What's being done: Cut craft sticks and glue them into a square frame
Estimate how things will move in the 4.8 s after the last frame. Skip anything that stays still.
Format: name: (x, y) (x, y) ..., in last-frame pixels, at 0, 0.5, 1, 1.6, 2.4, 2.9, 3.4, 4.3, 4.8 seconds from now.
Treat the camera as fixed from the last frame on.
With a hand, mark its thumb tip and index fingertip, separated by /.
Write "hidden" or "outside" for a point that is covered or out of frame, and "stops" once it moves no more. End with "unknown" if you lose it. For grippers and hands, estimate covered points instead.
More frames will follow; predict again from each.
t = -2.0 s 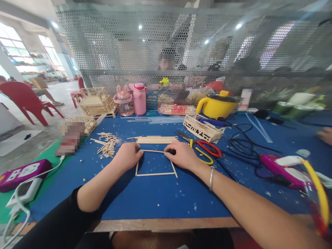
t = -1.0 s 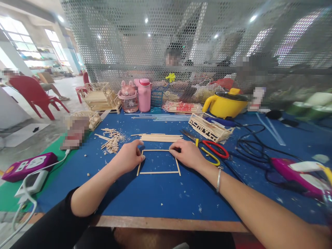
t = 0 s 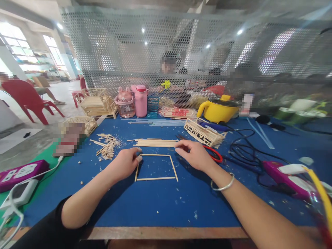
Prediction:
thin wooden craft stick: (156, 178) (154, 180) (154, 181) (154, 182) (158, 187) (158, 182) stops
short wooden craft stick: (137, 168) (137, 167) (138, 167) (137, 167) (141, 158) stops
short wooden craft stick: (174, 168) (171, 162) (171, 161) (171, 161) (174, 169) stops
left hand: (140, 157)/(142, 152) (137, 165)/(138, 151) (138, 167)/(142, 150) (138, 167)/(142, 150) (154, 188)/(153, 190) (153, 181)/(150, 185) (152, 181)/(152, 180) (153, 179)/(151, 184) (153, 178)/(151, 184)
right hand: (175, 151)/(173, 150) (164, 179)/(164, 183) (166, 179)/(167, 184) (165, 181)/(166, 186) (177, 178)/(173, 179) (176, 179)/(175, 183) (181, 168)/(180, 166) (178, 174)/(176, 171) (175, 179)/(175, 180)

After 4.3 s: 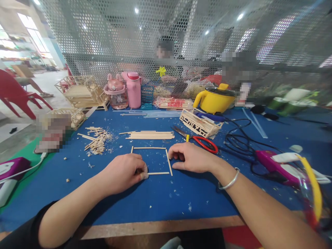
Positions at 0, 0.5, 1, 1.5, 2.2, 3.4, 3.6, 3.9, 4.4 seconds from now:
short wooden craft stick: (132, 151) (132, 151) (132, 151) (133, 144) (131, 157) stops
short wooden craft stick: (169, 162) (170, 161) (169, 161) (169, 159) (169, 159) (169, 155) (167, 152) stops
left hand: (147, 173)/(144, 177) (147, 172)/(145, 177) (146, 172)/(145, 177) (143, 167)/(140, 160) (126, 146)/(134, 136) (145, 171)/(147, 177) (140, 168)/(143, 167) (121, 172)/(123, 167) (130, 170)/(133, 170)
right hand: (173, 166)/(171, 163) (170, 171)/(170, 172) (169, 171)/(170, 172) (171, 169)/(170, 171) (173, 168)/(171, 170) (164, 173)/(165, 170) (162, 168)/(165, 174) (162, 168)/(167, 175) (160, 170)/(165, 176)

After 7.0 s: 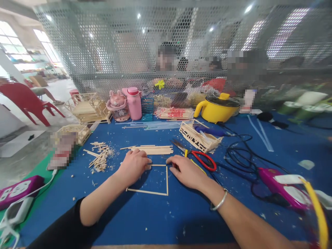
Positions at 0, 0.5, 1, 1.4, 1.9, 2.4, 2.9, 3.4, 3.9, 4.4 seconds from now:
left hand: (150, 165)/(150, 165) (151, 162)/(152, 165) (152, 162)/(152, 165) (152, 162)/(152, 165) (152, 162)/(151, 165) (152, 163)/(152, 165) (152, 163)/(152, 166) (152, 163)/(153, 165) (152, 164)/(152, 166) (145, 157)/(147, 157)
right hand: (171, 166)/(166, 164) (170, 167)/(168, 170) (169, 167)/(168, 169) (172, 174)/(171, 171) (169, 187)/(173, 186) (170, 187)/(173, 186) (170, 187)/(172, 184) (170, 187)/(172, 184) (171, 172)/(168, 172) (163, 164)/(163, 167)

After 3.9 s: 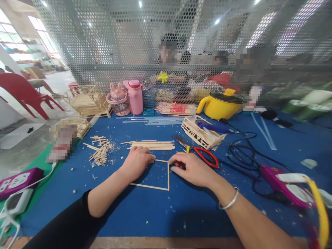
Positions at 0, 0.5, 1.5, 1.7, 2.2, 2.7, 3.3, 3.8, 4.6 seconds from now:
short wooden craft stick: hidden (128, 181) (132, 170) stops
left hand: (154, 159)/(154, 162) (147, 152)/(149, 153) (134, 163)/(137, 153) (135, 162)/(138, 153) (135, 163)/(138, 152) (135, 163)/(138, 152) (134, 161)/(137, 152) (132, 160)/(136, 152) (129, 155)/(134, 152)
right hand: (173, 168)/(170, 168) (165, 160)/(165, 163) (165, 160)/(165, 164) (165, 160)/(165, 165) (165, 160)/(165, 163) (165, 160)/(165, 164) (165, 159)/(165, 163) (175, 149)/(173, 151) (173, 151)/(173, 151)

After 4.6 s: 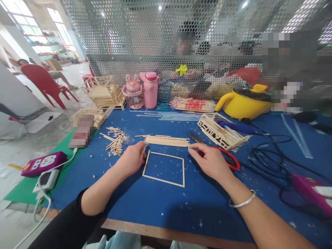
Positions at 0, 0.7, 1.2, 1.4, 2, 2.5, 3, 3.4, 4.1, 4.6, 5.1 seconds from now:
thin wooden craft stick: (167, 156) (167, 156) (167, 156) (167, 156) (167, 156) (167, 156) (167, 156) (162, 154) stops
left hand: (144, 149)/(149, 146) (144, 152)/(147, 151) (145, 151)/(151, 150) (145, 152)/(151, 150) (146, 152)/(151, 150) (146, 152)/(151, 151) (146, 152)/(150, 149) (146, 152)/(150, 149) (146, 152)/(148, 154) (146, 154)/(147, 159) (147, 154)/(147, 161)
right hand: (191, 149)/(190, 149) (207, 171)/(205, 173) (181, 149)/(177, 148) (181, 150)/(178, 148) (180, 151)/(178, 150) (179, 151)/(177, 150) (189, 143)/(187, 141) (162, 156)/(162, 154) (155, 153)/(156, 153) stops

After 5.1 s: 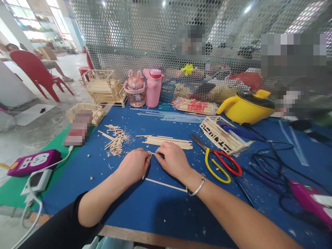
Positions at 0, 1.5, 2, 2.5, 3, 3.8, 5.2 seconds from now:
thin wooden craft stick: (162, 156) (169, 159) stops
blue hot glue gun: (242, 133) (242, 133) (242, 133) (242, 133) (242, 133) (242, 133) (258, 116)
left hand: (149, 156)/(148, 163) (143, 179)/(144, 178) (143, 179)/(144, 180) (143, 180)/(143, 183) (144, 180)/(142, 185) (143, 182)/(144, 179) (159, 156)/(162, 152)
right hand: (156, 153)/(158, 157) (190, 196)/(190, 188) (188, 196)/(188, 188) (189, 196)/(188, 190) (189, 196)/(188, 191) (200, 195)/(198, 184) (245, 124)/(237, 131)

